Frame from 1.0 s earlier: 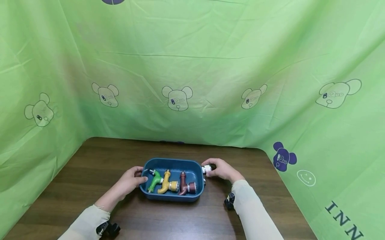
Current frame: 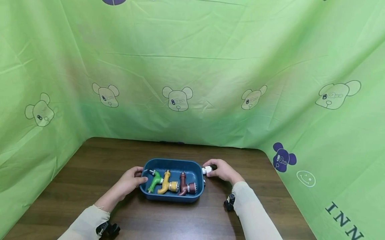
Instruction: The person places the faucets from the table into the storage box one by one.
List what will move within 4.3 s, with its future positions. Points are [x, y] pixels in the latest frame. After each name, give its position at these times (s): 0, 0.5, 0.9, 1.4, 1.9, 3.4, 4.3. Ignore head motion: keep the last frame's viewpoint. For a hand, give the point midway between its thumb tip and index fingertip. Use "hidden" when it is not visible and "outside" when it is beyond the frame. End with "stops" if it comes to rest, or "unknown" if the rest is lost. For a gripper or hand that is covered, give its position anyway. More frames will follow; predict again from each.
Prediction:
right hand: [215, 171] [216, 170] [218, 169] [220, 167] [222, 167] [224, 164] [219, 163]

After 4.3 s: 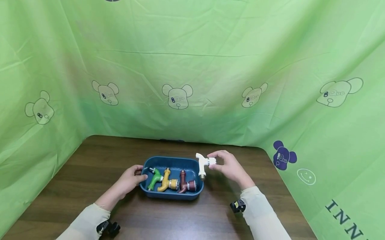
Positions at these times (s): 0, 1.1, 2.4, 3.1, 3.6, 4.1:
white plastic faucet: [203, 162] [196, 163] [188, 165] [185, 168] [184, 170] [183, 172]
right hand: [219, 162] [212, 162] [203, 165] [201, 167] [199, 169] [199, 171]

